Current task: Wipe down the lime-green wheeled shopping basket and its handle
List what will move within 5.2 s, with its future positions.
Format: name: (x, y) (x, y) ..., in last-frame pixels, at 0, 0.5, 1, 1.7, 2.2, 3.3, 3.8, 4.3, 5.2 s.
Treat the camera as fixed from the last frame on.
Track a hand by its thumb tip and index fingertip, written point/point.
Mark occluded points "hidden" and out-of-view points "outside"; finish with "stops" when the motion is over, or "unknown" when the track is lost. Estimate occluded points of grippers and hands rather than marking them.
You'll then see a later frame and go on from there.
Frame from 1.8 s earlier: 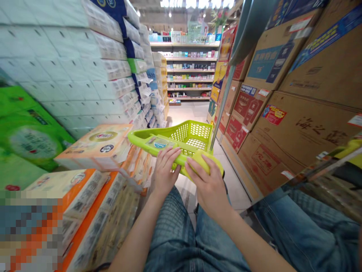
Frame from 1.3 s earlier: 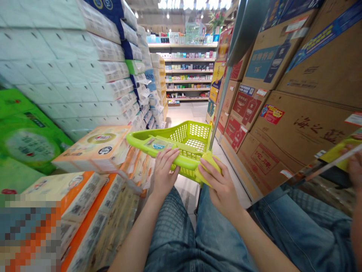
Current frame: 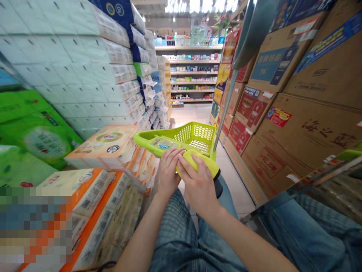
lime-green wheeled shopping basket: (187, 141) (187, 142) (187, 141) (188, 141) (186, 142) (195, 141) (189, 143) (181, 143) (185, 138)
yellow cleaning cloth with dark edge: (199, 162) (211, 167) (200, 161) (198, 165) (213, 167) (164, 142) (202, 141) (186, 135) (177, 148)
left hand: (181, 162)/(185, 152) (184, 163)/(186, 151) (182, 163)/(185, 152) (182, 163)/(185, 152) (180, 163)/(183, 151) (159, 135)/(159, 128) (153, 134)/(156, 124) (145, 135)/(148, 122) (140, 153)/(144, 142)
right hand: (185, 177)/(175, 162) (214, 178)/(202, 163) (191, 175)/(180, 160) (189, 181)/(178, 166) (212, 168)/(203, 156) (170, 152)/(155, 138) (199, 140)/(197, 133) (181, 127)/(181, 125) (184, 155)/(174, 139)

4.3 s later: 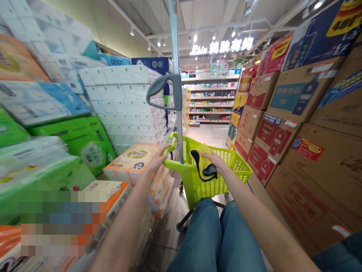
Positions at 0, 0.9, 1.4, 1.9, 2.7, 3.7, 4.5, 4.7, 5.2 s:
yellow cleaning cloth with dark edge: (204, 161) (195, 174) (174, 174) (169, 173) (177, 177) (178, 178) (178, 178) (179, 179) (176, 178)
left hand: (167, 157)/(171, 146) (163, 174)/(167, 164) (164, 179)/(165, 165) (163, 179)/(165, 165) (158, 180)/(167, 166) stops
right hand: (200, 153)/(200, 150) (201, 182)/(193, 165) (178, 183)/(169, 170) (174, 181)/(165, 168) (185, 186)/(172, 174) (186, 186)/(173, 175) (179, 185)/(168, 183) (180, 187)/(168, 185) (177, 186)/(165, 183)

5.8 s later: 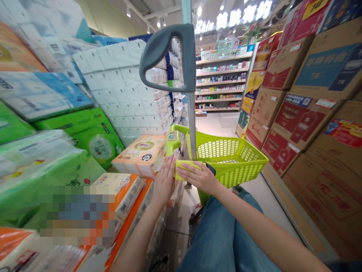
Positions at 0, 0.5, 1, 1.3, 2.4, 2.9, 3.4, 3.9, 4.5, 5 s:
yellow cleaning cloth with dark edge: (187, 170) (193, 170) (201, 170) (192, 170) (201, 172) (202, 173) (191, 170) (192, 170) (193, 171) (212, 176)
right hand: (188, 177)/(177, 174) (193, 177)/(184, 173) (202, 177)/(192, 173) (192, 178)/(182, 174) (201, 179)/(190, 177) (204, 179)/(193, 176) (192, 177)/(181, 174) (191, 177)/(182, 172) (193, 178)/(182, 173) (214, 182)/(203, 177)

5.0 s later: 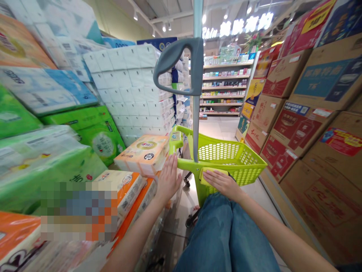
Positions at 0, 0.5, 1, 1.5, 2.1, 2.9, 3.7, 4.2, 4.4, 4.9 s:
yellow cleaning cloth with dark edge: (212, 177) (211, 126) (199, 139) (199, 116) (197, 127) (197, 129) (200, 119) (200, 114) (198, 136) (198, 120)
left hand: (178, 172)/(176, 157) (192, 167)/(207, 163) (189, 165)/(203, 162) (189, 166)/(206, 163) (189, 166)/(208, 164) (190, 166)/(204, 162) stops
right hand: (214, 183)/(204, 178) (212, 134)/(201, 128) (200, 149)/(187, 147) (201, 126)/(186, 121) (200, 135)/(184, 132) (201, 137)/(186, 135) (202, 128)/(190, 120) (203, 121)/(190, 112) (199, 143)/(186, 139) (199, 127)/(186, 119)

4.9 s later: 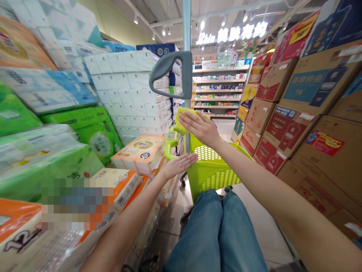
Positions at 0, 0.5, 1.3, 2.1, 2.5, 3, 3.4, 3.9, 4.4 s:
yellow cleaning cloth with dark edge: (189, 121) (189, 113) (188, 136) (191, 112) (188, 139) (189, 146) (190, 122) (188, 113) (188, 110)
right hand: (191, 127)/(178, 119) (193, 119)/(178, 110) (190, 141)/(177, 139) (197, 119)/(185, 112) (192, 145)/(178, 146) (191, 152)/(180, 153) (192, 130)/(179, 126) (191, 121)/(179, 116) (192, 118)/(181, 110)

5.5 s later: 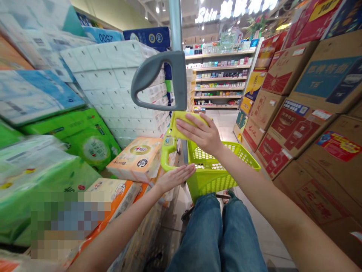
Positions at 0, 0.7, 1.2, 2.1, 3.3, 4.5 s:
lime-green wheeled shopping basket: (205, 168) (207, 171) (205, 172) (205, 167) (206, 167) (214, 160)
yellow cleaning cloth with dark edge: (187, 125) (184, 150) (183, 156) (185, 124) (187, 130) (210, 168)
left hand: (181, 175)/(194, 170) (181, 175)/(193, 171) (180, 175)/(194, 172) (180, 174)/(195, 171) (179, 175)/(195, 171) (199, 184)/(200, 165)
right hand: (191, 133)/(175, 129) (186, 156)/(172, 155) (185, 159)/(171, 158) (190, 132)/(175, 126) (190, 136)/(175, 134) (213, 173)/(206, 164)

